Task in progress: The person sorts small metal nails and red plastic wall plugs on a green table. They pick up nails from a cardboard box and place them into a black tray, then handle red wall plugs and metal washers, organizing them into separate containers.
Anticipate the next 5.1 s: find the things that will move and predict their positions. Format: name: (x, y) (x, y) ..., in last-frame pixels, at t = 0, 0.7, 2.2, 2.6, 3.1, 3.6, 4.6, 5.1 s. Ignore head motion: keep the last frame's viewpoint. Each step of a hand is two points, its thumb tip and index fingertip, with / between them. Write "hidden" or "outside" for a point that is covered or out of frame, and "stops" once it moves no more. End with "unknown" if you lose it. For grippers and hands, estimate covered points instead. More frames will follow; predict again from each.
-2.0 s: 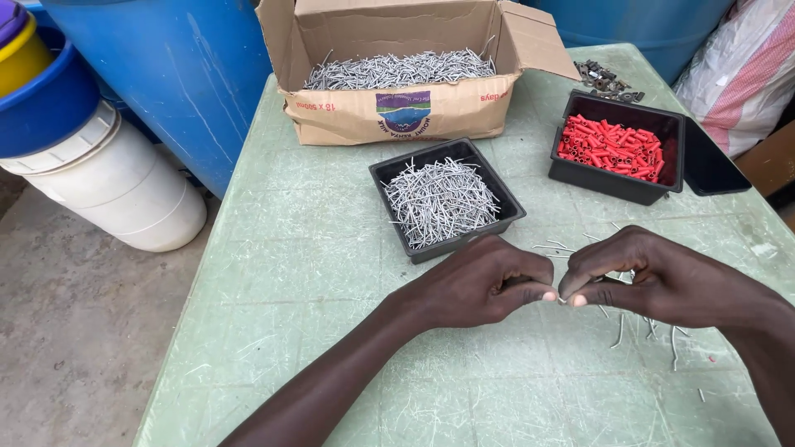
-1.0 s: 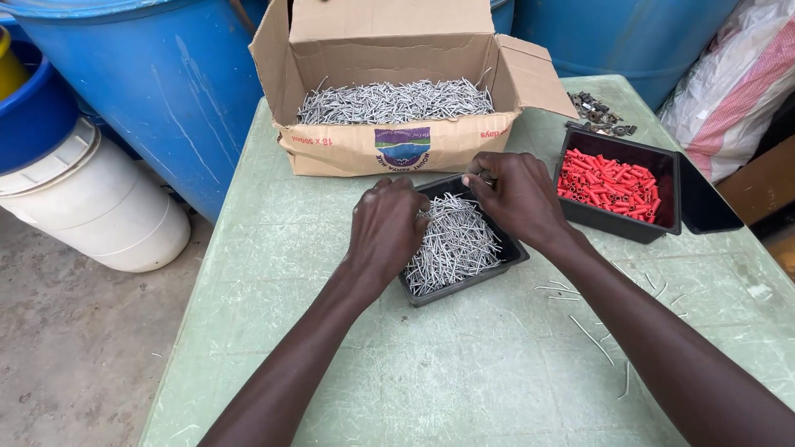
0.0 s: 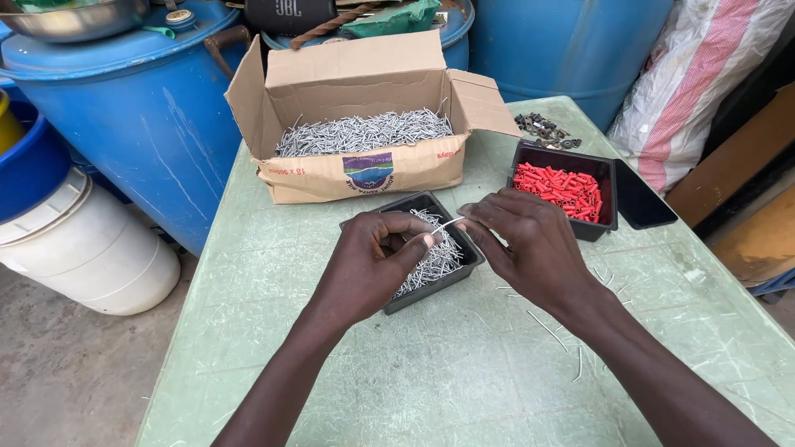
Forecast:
thin grey wire piece: (446, 225) (498, 265) (488, 272) (489, 278) (491, 279) (490, 288) (478, 277) (480, 289)
left hand: (428, 244)/(441, 232) (494, 288)/(510, 297) (483, 269)/(490, 268) (487, 267)/(494, 262) (488, 274)/(492, 272) (488, 275)/(485, 299) (474, 283)/(483, 291) (478, 284)/(483, 290)
right hand: (464, 221)/(461, 221) (511, 258)/(512, 266) (495, 282)/(489, 286) (496, 294)/(491, 305) (497, 288)/(499, 304) (495, 295)/(498, 309) (470, 319)/(479, 261) (486, 306)/(479, 287)

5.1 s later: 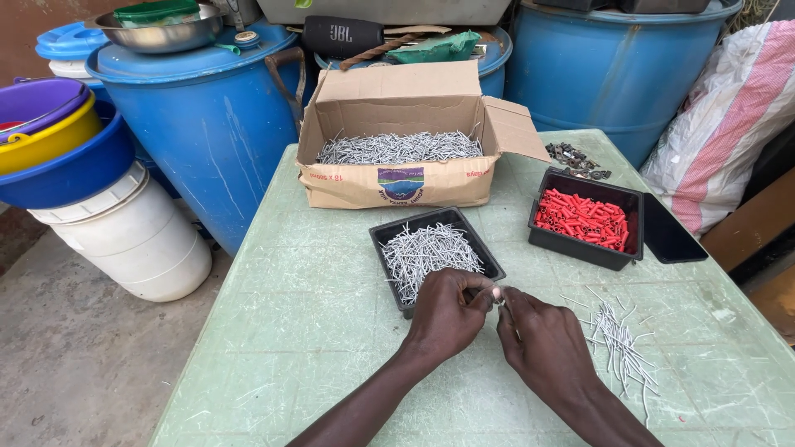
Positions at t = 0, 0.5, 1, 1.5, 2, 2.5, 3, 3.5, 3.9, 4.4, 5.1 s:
thin grey wire piece: (501, 297) (506, 294) (505, 322) (488, 314) (492, 310) (496, 306) (498, 312) (504, 312) (490, 305) (510, 264) hidden
left hand: (499, 290)/(503, 297) (506, 292)/(511, 296) (493, 318)/(486, 332) (484, 319)/(468, 336) (483, 303)/(489, 317) (490, 310)/(473, 334) (493, 308)/(480, 334) (497, 318)/(474, 344) (488, 295)/(497, 296) (493, 303)/(508, 294) (502, 324)/(522, 327)
right hand: (504, 314)/(499, 295) (510, 308)/(494, 300) (508, 335)/(533, 345) (500, 320)/(502, 313) (491, 323)/(480, 331) (517, 312)/(507, 299) (505, 314)/(505, 319) (510, 310)/(515, 312) (491, 313)/(478, 313) (507, 271)/(507, 276) (589, 266)/(589, 259)

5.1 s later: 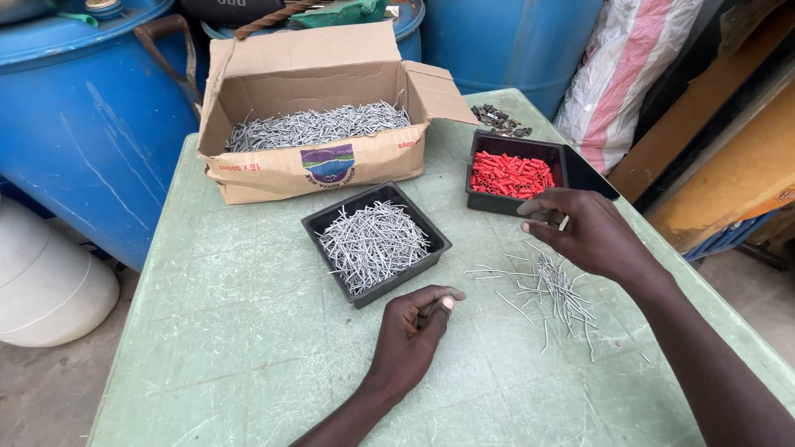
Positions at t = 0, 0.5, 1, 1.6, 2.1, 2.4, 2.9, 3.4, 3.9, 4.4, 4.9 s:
bunch of grey wire pieces: (555, 288) (555, 288) (555, 288) (555, 288) (555, 288) (555, 288) (555, 288) (555, 288) (555, 288) (539, 282) (534, 280)
few grey wire pieces: hidden hidden hidden (564, 256) (587, 248) (570, 256) (537, 237) (385, 213) hidden hidden hidden
left hand: (451, 300)/(470, 299) (451, 302)/(469, 302) (456, 310)/(473, 309) (527, 280)/(537, 267) (541, 304)/(546, 307) (530, 264)/(535, 266) (516, 248)/(523, 240) (402, 265)/(386, 242) (488, 326)/(493, 275) (507, 280)/(521, 255) (510, 291)/(513, 260)
right hand: (522, 227)/(521, 220) (562, 289)/(566, 290) (564, 280)/(554, 257) (558, 259)/(553, 253) (580, 245)/(569, 240) (558, 259)/(551, 266) (535, 238)/(533, 238) (385, 216)/(380, 208) (591, 318)/(595, 283) (564, 275)/(556, 267) (562, 284)/(540, 265)

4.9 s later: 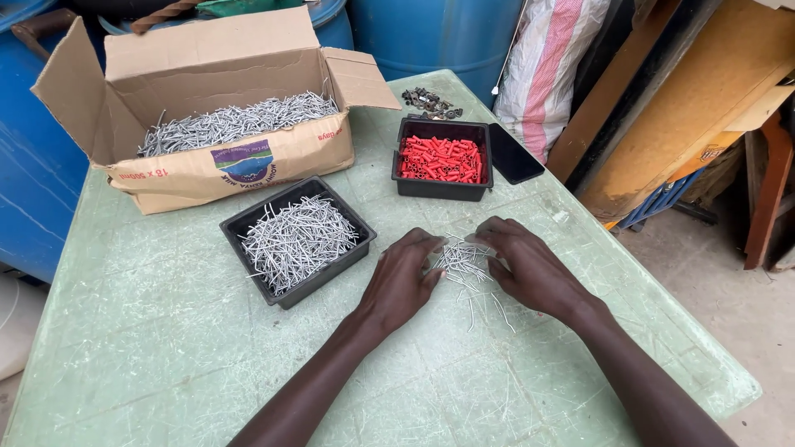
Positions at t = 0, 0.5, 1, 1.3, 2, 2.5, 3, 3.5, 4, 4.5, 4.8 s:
bunch of grey wire pieces: (462, 261) (466, 265) (460, 263) (463, 261) (455, 253) (462, 245) (431, 219) (296, 216) hidden hidden hidden
left hand: (441, 274)/(444, 243) (482, 336)/(452, 314) (439, 283)/(437, 257) (448, 295)/(438, 237) (445, 261)/(450, 249) (451, 253)/(454, 245) (419, 231)/(425, 217) (266, 218)/(277, 193) (298, 247)/(303, 232) (379, 289)/(377, 278) (387, 278)/(393, 275)
right hand: (490, 262)/(470, 245) (511, 319)/(521, 329) (494, 275)/(491, 262) (486, 290)/(485, 253) (470, 269)/(469, 261) (467, 259)/(462, 245) (426, 233)/(430, 218) (330, 203)/(311, 196) (380, 217)/(363, 214) (386, 250)/(389, 247) (456, 254)/(453, 248)

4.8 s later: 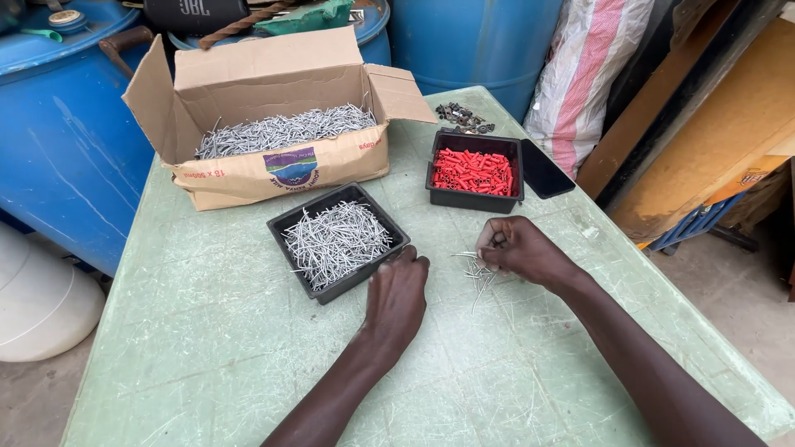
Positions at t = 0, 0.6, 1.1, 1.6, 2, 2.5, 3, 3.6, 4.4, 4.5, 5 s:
single grey wire piece: hidden hidden hidden hidden (453, 258) (460, 250) (335, 230) hidden hidden hidden hidden
left hand: (415, 280)/(420, 277) (448, 257)/(448, 261) (455, 276)/(464, 269) (426, 254)/(436, 248) (434, 269)/(437, 234) (453, 253)/(449, 272) (344, 225)/(350, 222) (433, 304)/(441, 281) (466, 292)/(468, 254) (472, 285)/(478, 261) (468, 282)/(481, 261)
right hand: (482, 260)/(479, 255) (479, 259)/(469, 260) (486, 296)/(488, 298) (482, 292)/(486, 296) (466, 265)/(463, 264) (476, 252)/(465, 247) (489, 272)/(474, 252) (514, 266)/(506, 247) (512, 283)/(501, 260) (500, 280)/(496, 264) (494, 290)/(483, 267)

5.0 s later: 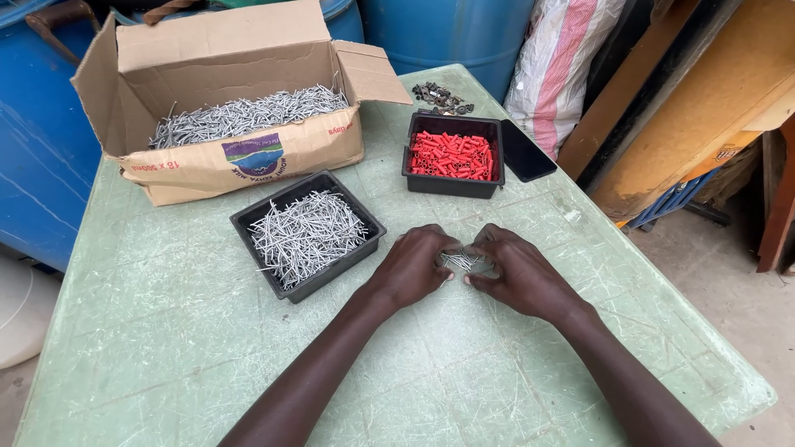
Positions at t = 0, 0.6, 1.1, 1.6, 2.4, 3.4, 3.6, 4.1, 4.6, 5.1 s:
small bunch of short wire pieces: (461, 261) (454, 260) (451, 260) (444, 256) (448, 256) (448, 258) (446, 258) (450, 256) (321, 172) hidden
left hand: (447, 274)/(460, 251) (438, 258)/(455, 238) (444, 266)/(450, 259) (442, 265)/(451, 262) (447, 263)/(448, 263) (447, 264)/(452, 261) (446, 262)/(450, 260) (439, 252)/(447, 237) (431, 243)/(439, 247) (435, 249)/(444, 241)
right hand: (474, 282)/(462, 258) (472, 266)/(461, 257) (458, 278)/(461, 277) (464, 268)/(472, 275) (465, 265)/(463, 265) (464, 264)/(466, 269) (465, 268)/(466, 271) (467, 256)/(468, 258) (352, 181)/(355, 185) (424, 219)/(409, 217)

